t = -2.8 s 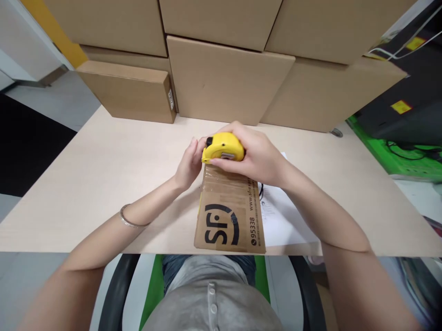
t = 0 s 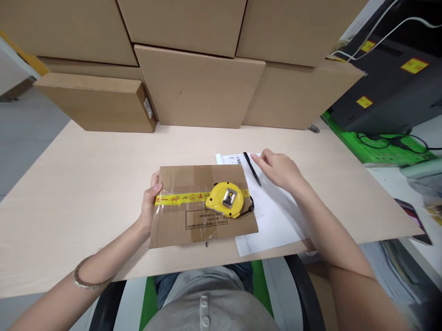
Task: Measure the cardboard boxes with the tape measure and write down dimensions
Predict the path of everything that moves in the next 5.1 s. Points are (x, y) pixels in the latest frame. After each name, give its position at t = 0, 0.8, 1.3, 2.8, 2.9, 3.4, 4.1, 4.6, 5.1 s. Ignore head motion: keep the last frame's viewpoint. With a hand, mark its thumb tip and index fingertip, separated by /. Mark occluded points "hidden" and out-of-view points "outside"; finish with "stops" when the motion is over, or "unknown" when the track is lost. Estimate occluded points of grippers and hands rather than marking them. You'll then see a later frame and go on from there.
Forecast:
black pen: (252, 168) (273, 159) (270, 160) (267, 159) (267, 159) (269, 159) (270, 159) (269, 156) (231, 171)
left hand: (164, 182)/(168, 175) (163, 182)/(166, 177) (164, 181)/(167, 176) (164, 181)/(168, 177) (164, 182)/(168, 178) (163, 181)/(167, 179) (164, 182)/(168, 178) (164, 182)/(170, 174) (165, 180)/(168, 164)
right hand: (249, 159)/(259, 171) (245, 172)/(256, 174) (244, 173)/(256, 175) (246, 174)/(257, 175) (246, 175)/(257, 175) (247, 174)/(258, 175) (249, 175)/(259, 176) (248, 174)/(259, 175) (250, 169)/(258, 176)

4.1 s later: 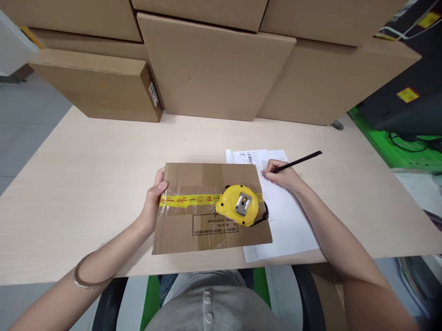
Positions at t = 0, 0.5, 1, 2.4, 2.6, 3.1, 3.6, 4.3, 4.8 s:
small SF Express cardboard box with yellow tape: (211, 207) (212, 207) (213, 203) (212, 204) (214, 204) (216, 207) (215, 201) (214, 191) (217, 195)
yellow tape measure: (239, 204) (239, 204) (239, 204) (288, 190) (288, 189) (179, 196) (278, 173) (302, 193) (199, 168)
black pen: (296, 162) (297, 159) (250, 176) (250, 176) (250, 176) (250, 176) (250, 176) hidden hidden
left hand: (169, 179)/(173, 173) (169, 179)/(175, 170) (170, 178)/(174, 158) (168, 194)/(181, 176) (167, 193)/(180, 175) (145, 169)/(182, 171) unknown
right hand: (261, 174)/(271, 175) (260, 172)/(272, 174) (264, 168)/(271, 176) (281, 204)/(274, 180) (280, 205)/(277, 187) (178, 211)/(171, 192) (271, 165)/(274, 174) (274, 207)/(280, 171) (193, 187)/(169, 165)

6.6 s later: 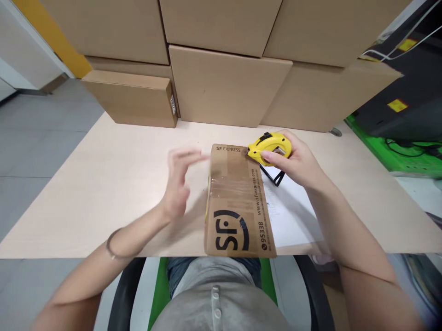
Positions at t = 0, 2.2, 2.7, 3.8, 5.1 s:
small SF Express cardboard box with yellow tape: (238, 200) (230, 187) (221, 194) stops
yellow tape measure: (270, 149) (275, 170) (246, 187) stops
black pen: hidden hidden (264, 160) (303, 168) (302, 168)
left hand: (187, 193)/(210, 163) (169, 170)/(190, 159) (181, 176)/(184, 162) stops
right hand: (257, 153)/(262, 143) (271, 164)/(268, 159) (260, 160)/(261, 160) (265, 173)/(278, 175) (266, 177)/(277, 178)

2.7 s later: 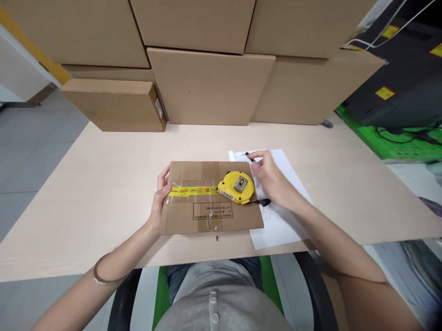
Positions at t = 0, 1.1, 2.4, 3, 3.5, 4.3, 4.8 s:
black pen: (252, 159) (293, 163) (293, 164) (293, 160) stops
right hand: (248, 159)/(251, 159) (257, 171)/(270, 172) (259, 175)/(270, 175) (259, 168)/(273, 172) stops

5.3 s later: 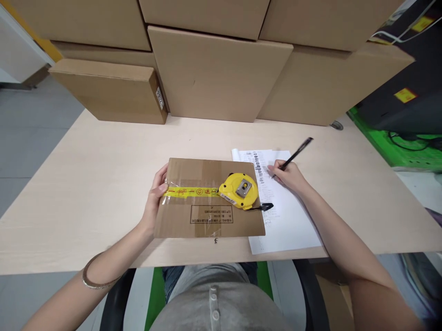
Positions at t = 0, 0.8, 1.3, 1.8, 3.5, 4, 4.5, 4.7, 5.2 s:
small SF Express cardboard box with yellow tape: (210, 198) (212, 199) (210, 201) hidden (214, 199) (210, 195) (221, 192) (220, 201) (220, 196)
yellow tape measure: (240, 190) (236, 195) (184, 187) (181, 188) (182, 191) (290, 181) (267, 179) (257, 178) (226, 179)
black pen: (294, 156) (253, 172) stops
left hand: (168, 181)/(172, 165) (170, 186)/(185, 171) (144, 171)/(180, 170) unknown
right hand: (266, 164)/(279, 175) (234, 199)/(237, 176) (174, 204)/(157, 183) (168, 202)/(160, 189) (177, 201)/(171, 184) (273, 179)/(279, 182) unknown

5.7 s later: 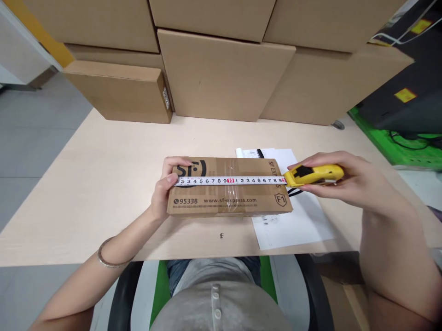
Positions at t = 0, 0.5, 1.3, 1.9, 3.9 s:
small SF Express cardboard box with yellow tape: (229, 187) (224, 192) (224, 199) (227, 200) (227, 204)
yellow tape measure: (314, 175) (211, 216) (245, 153) (282, 157) (263, 187)
left hand: (173, 174)/(185, 167) (181, 250)/(186, 186) (182, 134)/(214, 143) (206, 151)/(216, 147) (178, 177)/(189, 174)
right hand: (301, 189)/(300, 167) (208, 225)/(181, 222) (233, 170)/(223, 142) (271, 170)/(265, 146) (258, 181)/(264, 179)

